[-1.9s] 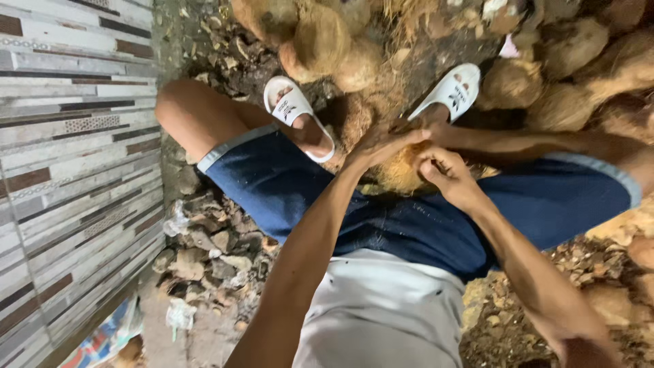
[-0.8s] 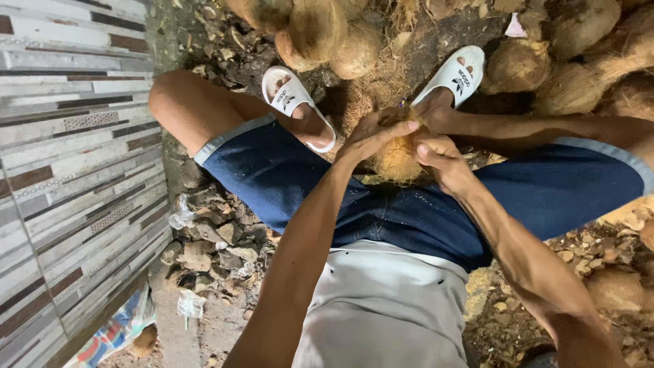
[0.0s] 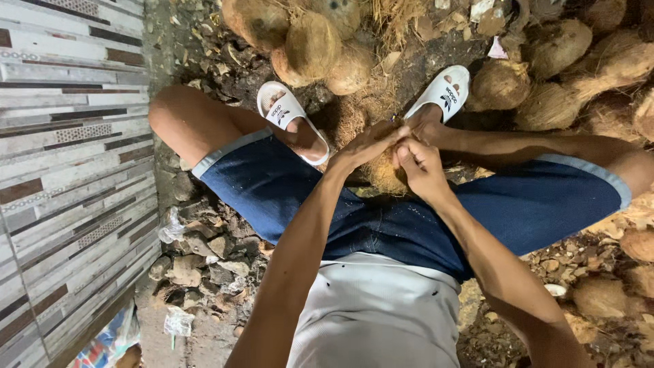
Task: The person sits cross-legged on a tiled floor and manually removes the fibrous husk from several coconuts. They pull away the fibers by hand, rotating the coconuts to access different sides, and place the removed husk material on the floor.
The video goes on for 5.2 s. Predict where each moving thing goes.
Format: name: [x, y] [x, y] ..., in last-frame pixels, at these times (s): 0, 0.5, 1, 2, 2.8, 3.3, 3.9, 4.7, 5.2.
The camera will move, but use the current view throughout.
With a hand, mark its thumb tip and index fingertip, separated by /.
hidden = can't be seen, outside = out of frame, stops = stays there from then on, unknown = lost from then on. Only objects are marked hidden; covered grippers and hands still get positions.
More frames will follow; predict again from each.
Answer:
brown fibrous coconut: [388, 166] [396, 160] [403, 161] [398, 168] [390, 110] [394, 89] [437, 88] [449, 102] [437, 109]
left hand: [410, 132]/[403, 138] [417, 138]/[411, 135] [417, 143]/[418, 145] [431, 134]/[416, 139] [392, 106]/[343, 116] [400, 92]/[316, 91] [408, 124]/[370, 61] [401, 123]/[399, 99] [418, 121]/[398, 103]
right hand: [398, 150]/[391, 169] [392, 179]/[395, 193] [428, 155]/[418, 140] [408, 165]/[408, 188] [396, 100]/[388, 99] [466, 113]/[418, 135] [522, 157]/[487, 177] [603, 150]/[533, 176] [537, 163]/[508, 185]

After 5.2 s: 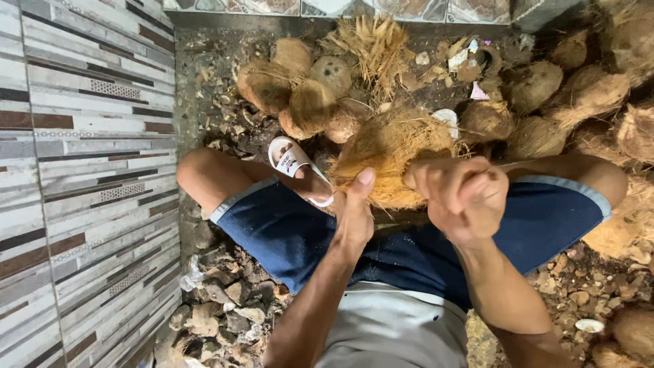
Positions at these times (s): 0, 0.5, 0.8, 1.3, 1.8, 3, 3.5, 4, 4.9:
brown fibrous coconut: [393, 156] [390, 159] [387, 163] [381, 158] [385, 167] [329, 163] [332, 155] [342, 140] [350, 227]
tuft of orange-brown husk fibers: hidden [431, 190] [491, 167] [458, 188] hidden [584, 71] [392, 105] [375, 113] [404, 51]
left hand: [380, 166]/[374, 152] [356, 166]/[371, 147] [355, 180]/[358, 167] [348, 175]/[350, 162] [334, 171]/[366, 155] [298, 184]/[304, 152] [336, 157]/[308, 138] [340, 148]/[320, 132] [329, 190]/[326, 189]
right hand: [464, 192]/[450, 211] [434, 220]/[398, 193] [482, 179]/[451, 199] [443, 212]/[401, 190] [539, 118]/[511, 160] [579, 90]/[533, 113] [390, 116]/[385, 127] [371, 121]/[380, 123] [409, 55]/[426, 47]

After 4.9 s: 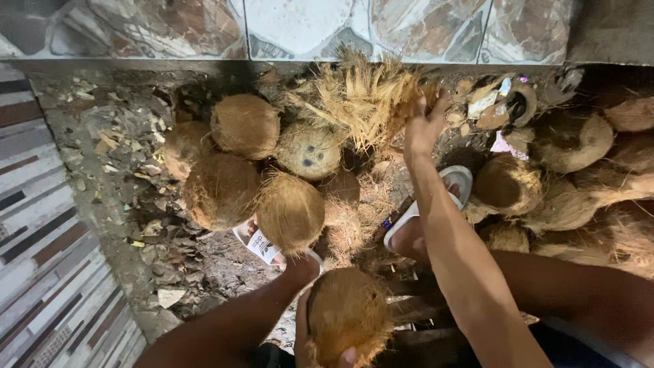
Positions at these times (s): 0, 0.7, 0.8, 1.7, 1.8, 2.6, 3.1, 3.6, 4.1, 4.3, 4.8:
brown fibrous coconut: [347, 315] [341, 311] [344, 310] outside outside outside outside outside outside outside outside
left hand: [317, 262]/[312, 259] [341, 327]/[308, 293] [350, 348]/[303, 294] outside outside outside outside/[362, 349] outside/[369, 348] outside/[365, 342] outside/[360, 334] outside/[362, 340]
right hand: [422, 104]/[444, 88] [430, 104]/[458, 92] [447, 124]/[465, 114] outside outside outside outside outside outside outside outside

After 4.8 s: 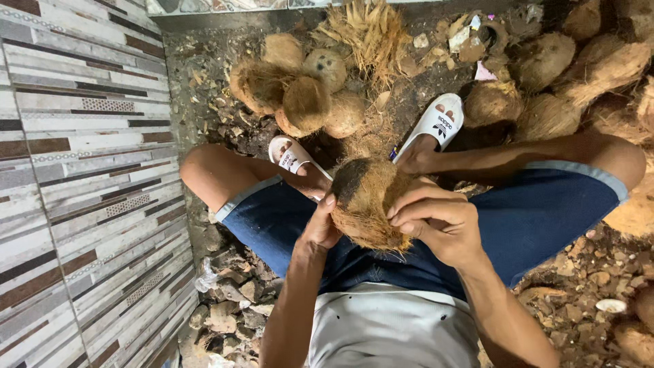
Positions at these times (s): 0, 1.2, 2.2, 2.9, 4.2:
brown fibrous coconut: [372, 202] [367, 191] [363, 187] [371, 206] [368, 205]
left hand: [336, 193]/[356, 183] [330, 190]/[356, 180] [325, 185]/[354, 171] [346, 188]/[374, 198] [344, 187]/[372, 196]
right hand: [396, 227]/[391, 228] [394, 212]/[388, 201] [384, 199]/[385, 191] [391, 197]/[392, 194] [374, 213]/[379, 209]

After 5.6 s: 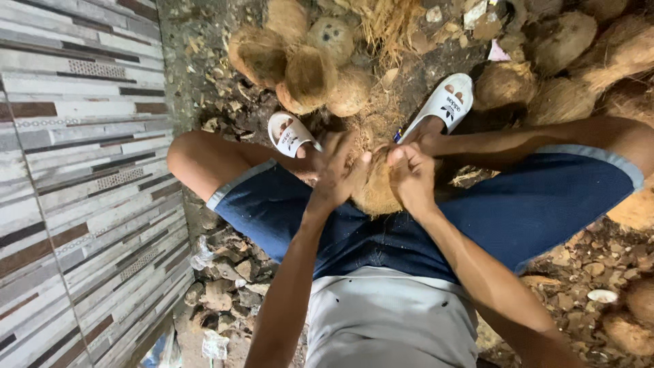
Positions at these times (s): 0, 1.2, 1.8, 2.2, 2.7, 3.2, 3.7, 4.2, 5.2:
left hand: [365, 158]/[359, 139] [391, 138]/[388, 141] [377, 131]/[379, 125] [378, 133]/[382, 132] [398, 144]/[393, 166] [404, 138]/[403, 150] [407, 149]/[400, 154] [411, 140]/[407, 145] [403, 124]/[396, 149]
right hand: [392, 147]/[383, 168] [415, 163]/[412, 180] [389, 160]/[388, 144] [396, 159]/[387, 146] [391, 160]/[392, 179] [395, 176]/[397, 190] [387, 160]/[395, 179] [393, 183]/[402, 202] [389, 156]/[390, 182]

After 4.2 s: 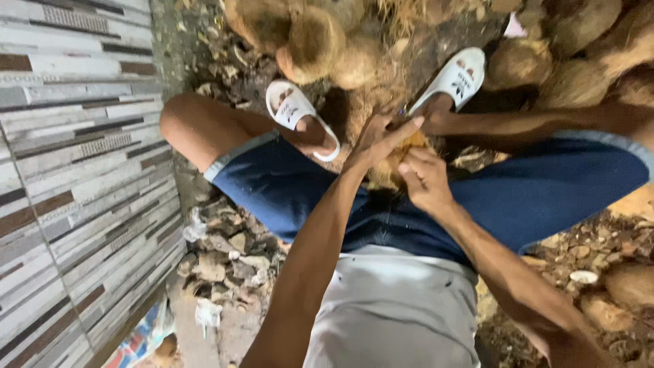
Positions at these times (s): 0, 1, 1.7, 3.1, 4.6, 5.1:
brown fibrous coconut: [392, 160] [389, 161] [387, 170] [378, 166] [383, 162] [370, 161]
left hand: [427, 124]/[419, 129] [417, 106]/[406, 133] [415, 105]/[408, 131] [407, 107]/[398, 126] [414, 118]/[388, 105] [382, 136]/[337, 127]
right hand: [401, 169]/[409, 188] [400, 140]/[400, 168] [411, 138]/[406, 161] [393, 141]/[394, 168] [398, 149]/[398, 162] [376, 159]/[376, 132]

